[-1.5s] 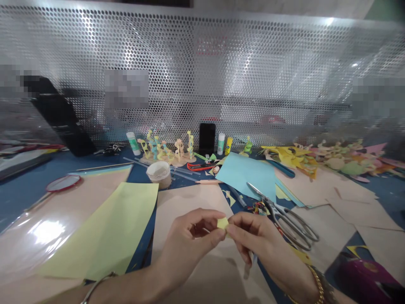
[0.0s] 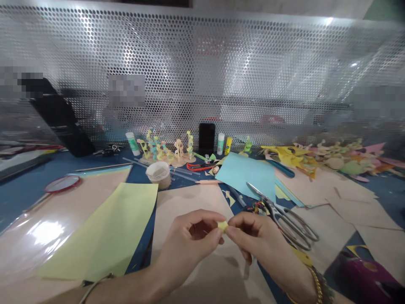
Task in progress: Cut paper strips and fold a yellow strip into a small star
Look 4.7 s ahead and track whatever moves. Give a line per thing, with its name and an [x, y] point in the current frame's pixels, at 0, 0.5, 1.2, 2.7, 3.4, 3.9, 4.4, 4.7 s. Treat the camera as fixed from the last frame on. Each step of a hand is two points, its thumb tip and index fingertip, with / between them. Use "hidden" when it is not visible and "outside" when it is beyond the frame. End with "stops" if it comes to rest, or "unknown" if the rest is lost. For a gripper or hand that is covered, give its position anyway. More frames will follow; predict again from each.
left hand: [224, 231]/[226, 223] [225, 229]/[226, 229] [226, 226]/[224, 227] [222, 223]/[221, 229] [224, 228]/[225, 228] [221, 219]/[221, 225] stops
right hand: [224, 226]/[227, 238] [223, 231]/[225, 240] [225, 227]/[225, 235] [224, 228]/[221, 230] [225, 231]/[229, 241] [227, 232]/[227, 238] stops

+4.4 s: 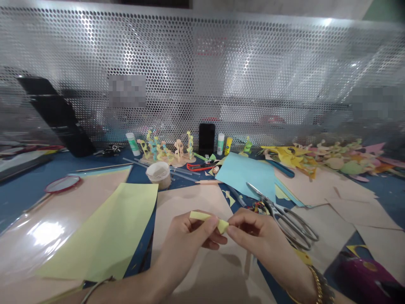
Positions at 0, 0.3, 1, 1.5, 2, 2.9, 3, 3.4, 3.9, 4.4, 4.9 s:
left hand: [220, 217]/[222, 224] [222, 219]/[220, 221] [221, 221]/[218, 224] [222, 219]/[219, 223] [221, 219]/[220, 225] [222, 219]/[213, 215] [221, 218]/[207, 209] [218, 221]/[213, 226] [224, 226]/[224, 232] [220, 218]/[220, 228] [222, 223]/[222, 222]
right hand: [227, 227]/[226, 235] [226, 226]/[226, 235] [227, 223]/[227, 236] [229, 219]/[231, 238] [225, 233]/[221, 223] [226, 224]/[227, 232] [226, 226]/[227, 234] [226, 228]/[227, 236] [226, 223]/[227, 233] [224, 228]/[223, 233] [224, 228]/[226, 237]

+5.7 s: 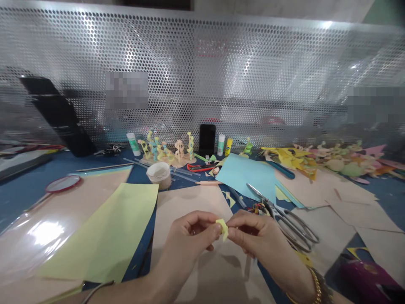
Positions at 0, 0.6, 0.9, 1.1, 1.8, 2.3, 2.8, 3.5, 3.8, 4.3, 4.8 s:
left hand: [223, 225]/[221, 224] [223, 223]/[222, 225] [223, 223]/[221, 226] [224, 232]/[219, 230] [225, 226]/[222, 233] [224, 232]/[224, 233] [222, 221]/[222, 228] [221, 221]/[222, 230] [224, 219]/[225, 230] [228, 228]/[220, 224] [223, 222]/[220, 228]
right hand: [223, 230]/[222, 233] [225, 225]/[219, 232] [224, 228]/[220, 234] [223, 231]/[221, 237] [224, 229]/[220, 238] [226, 225]/[224, 237] [226, 225]/[226, 234] [226, 226]/[226, 235] [228, 226]/[227, 233] [229, 227]/[218, 225] [225, 234]/[225, 237]

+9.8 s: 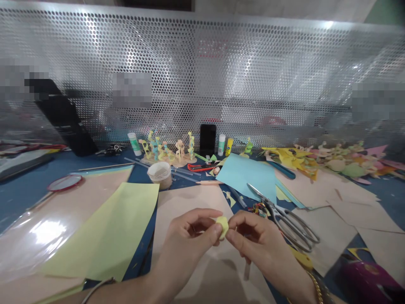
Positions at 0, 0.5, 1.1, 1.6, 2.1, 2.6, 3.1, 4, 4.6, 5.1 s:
left hand: [222, 226]/[222, 219] [224, 229]/[225, 222] [222, 224]/[224, 223] [222, 222]/[225, 222] [221, 224]/[225, 222] [222, 221]/[224, 222] [224, 226]/[221, 235] [224, 225]/[222, 236] [218, 219]/[223, 232] [222, 228]/[224, 222]
right hand: [224, 231]/[226, 237] [224, 226]/[229, 234] [225, 226]/[231, 242] [225, 226]/[233, 244] [224, 224]/[232, 241] [226, 225]/[232, 239] [226, 228]/[231, 239] [226, 227]/[231, 240] [226, 224]/[232, 238] [226, 230]/[225, 234]

